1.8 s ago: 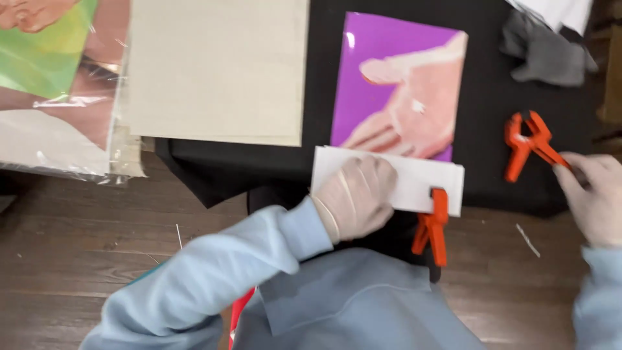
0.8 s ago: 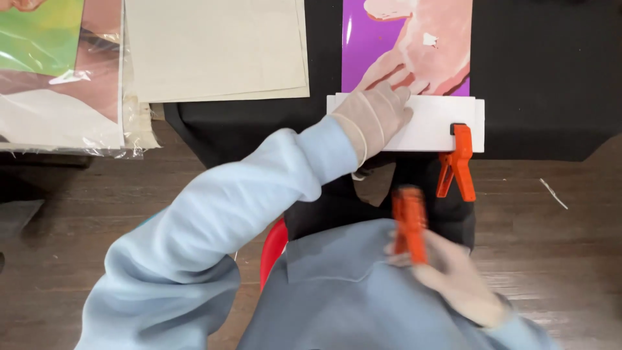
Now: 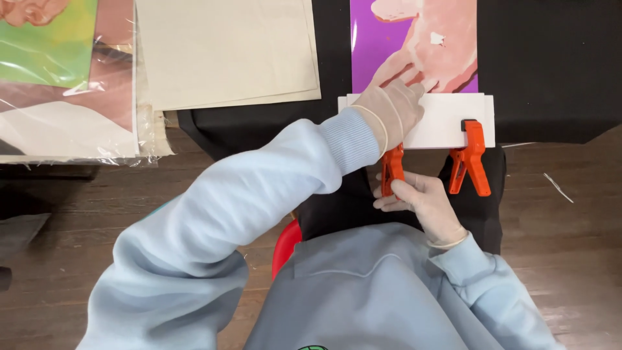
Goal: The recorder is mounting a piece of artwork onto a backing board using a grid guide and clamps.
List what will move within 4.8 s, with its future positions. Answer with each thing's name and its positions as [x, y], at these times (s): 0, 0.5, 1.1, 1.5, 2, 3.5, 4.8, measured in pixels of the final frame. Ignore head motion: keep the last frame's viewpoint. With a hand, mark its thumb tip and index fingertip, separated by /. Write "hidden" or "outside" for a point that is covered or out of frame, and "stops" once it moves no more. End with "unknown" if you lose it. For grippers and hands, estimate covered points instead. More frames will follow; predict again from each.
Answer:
orange spring clamp: [392, 167] [376, 197] stops
left hand: [391, 126]/[404, 113] [388, 112]/[390, 107] [393, 127]/[395, 105] [401, 154]/[400, 111] [387, 146]/[414, 105] [390, 152]/[418, 114] [481, 117]/[440, 94]
right hand: [395, 180]/[381, 176] [407, 225]/[388, 208] [433, 207]/[409, 199] [432, 184]/[410, 184] [436, 162]/[423, 172] [538, 122]/[525, 106] outside

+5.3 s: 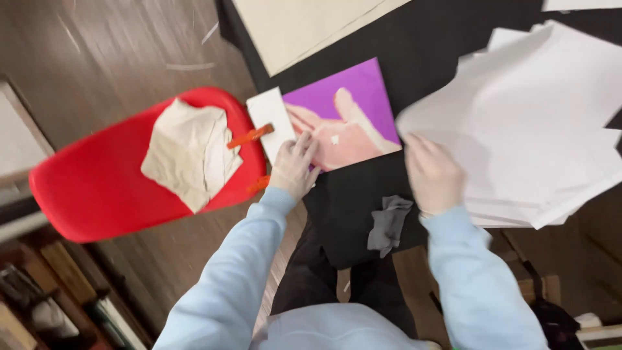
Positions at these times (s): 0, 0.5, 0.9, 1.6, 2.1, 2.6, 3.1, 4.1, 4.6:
white paper sheet: [505, 126] [342, 65] [351, 70] [358, 69] stops
dark gray cloth: [389, 225] [389, 225] [389, 225] [392, 237] [386, 149] [414, 146] [395, 143] [413, 60] [409, 102]
left hand: [316, 170]/[312, 139] [311, 157]/[306, 126] [307, 153]/[303, 130] [349, 148]/[350, 97] [353, 147]/[354, 96] [355, 151]/[356, 98] [358, 150]/[359, 98] [362, 147]/[362, 95] [364, 146]/[363, 94]
right hand: [412, 147]/[409, 135] [351, 127]/[355, 102] [346, 129]/[361, 84] [370, 216]/[399, 195] [368, 153]/[363, 136] [383, 139]/[387, 126] [373, 128]/[375, 119] [380, 78]/[375, 59] [386, 106]/[379, 83]

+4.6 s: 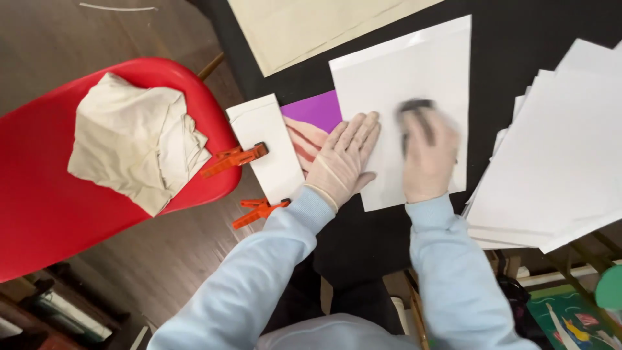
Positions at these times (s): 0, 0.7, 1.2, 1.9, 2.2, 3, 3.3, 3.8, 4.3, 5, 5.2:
dark gray cloth: [416, 117] [403, 178] [410, 59] [380, 78] [402, 77] [416, 153] [426, 160] [398, 180] [412, 143] [381, 87] [383, 162]
left hand: [379, 176]/[380, 120] [377, 175]/[377, 120] [375, 177]/[378, 122] [375, 173]/[377, 119] [375, 173]/[377, 119] [376, 177]/[378, 121] [376, 175]/[374, 121] [376, 174]/[373, 118] [375, 173]/[374, 119] [373, 170]/[371, 117] [372, 168]/[368, 115]
right hand: [411, 140]/[406, 115] [410, 187]/[404, 178] [409, 95]/[396, 80] [391, 98]/[388, 79] [403, 103]/[394, 90] [410, 168]/[401, 153] [409, 176]/[403, 165] [406, 198]/[398, 185] [402, 168]/[393, 159] [394, 112]/[385, 97] [397, 181]/[391, 165]

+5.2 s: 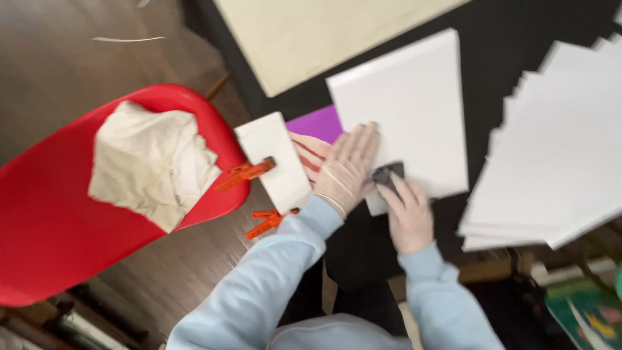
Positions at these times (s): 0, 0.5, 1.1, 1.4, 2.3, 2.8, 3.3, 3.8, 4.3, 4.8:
orange spring clamp: [248, 173] [248, 173] [248, 173] [248, 173] [248, 173] [276, 168] [264, 147] [528, 23] [545, 49] [545, 49]
orange spring clamp: [267, 223] [267, 223] [267, 223] [267, 223] [267, 223] [267, 223] [267, 223] [274, 220] [281, 218] [279, 212]
white paper sheet: [403, 121] [403, 121] [434, 130] [554, 169] [518, 167] stops
dark gray cloth: [389, 176] [437, 237] stops
left hand: [377, 182]/[374, 130] [376, 176]/[379, 129] [375, 173]/[390, 131] [372, 164]/[386, 133] [314, 172]/[309, 149] [268, 179]/[257, 166] [276, 164]/[270, 146] [526, 28]/[502, 13] [274, 237]/[260, 203] [273, 219]/[266, 211]
right hand: [402, 195]/[396, 180] [441, 233]/[461, 215] [489, 185]/[501, 171] [555, 224]/[573, 212] [363, 194]/[365, 168] [367, 193]/[367, 167] [364, 190]/[361, 171] [354, 182]/[355, 175] [360, 183]/[356, 163] [360, 185]/[363, 160]

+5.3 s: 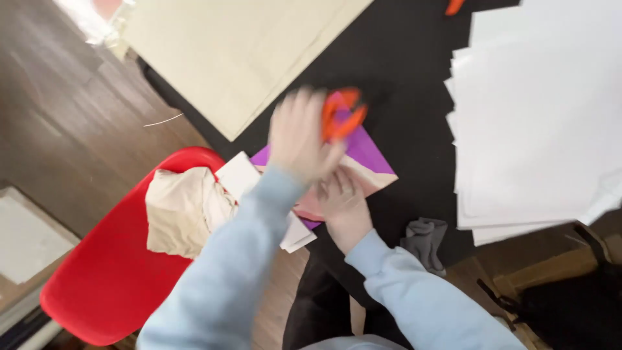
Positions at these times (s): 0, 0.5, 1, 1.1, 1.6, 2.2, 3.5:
orange spring clamp: [342, 114] [402, 32] stops
purple hand artwork print: [345, 165] [345, 165] [345, 165] [345, 165] [345, 165] [345, 165] [336, 144]
white board strips: [243, 180] [243, 180] [277, 193] [275, 195] [269, 207] [211, 224] [256, 283]
left hand: [340, 137]/[322, 91] [381, 77]/[346, 30] [265, 208]/[270, 199] [265, 208]/[269, 201] [264, 215]/[273, 194] [218, 237]/[216, 224] [286, 207]/[263, 192]
right hand: [329, 199]/[322, 175] [330, 196]/[329, 181] [327, 203]/[315, 178] [327, 204]/[315, 177] [329, 208]/[315, 181] [348, 235]/[349, 204] [309, 218]/[304, 193]

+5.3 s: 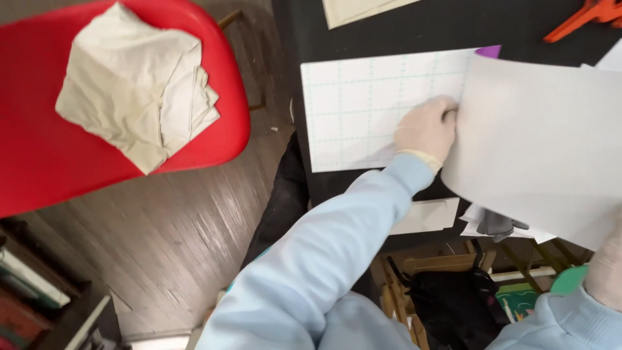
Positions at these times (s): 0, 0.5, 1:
left hand: [455, 109]/[455, 107] [474, 106]/[470, 109] [436, 107]/[434, 105]

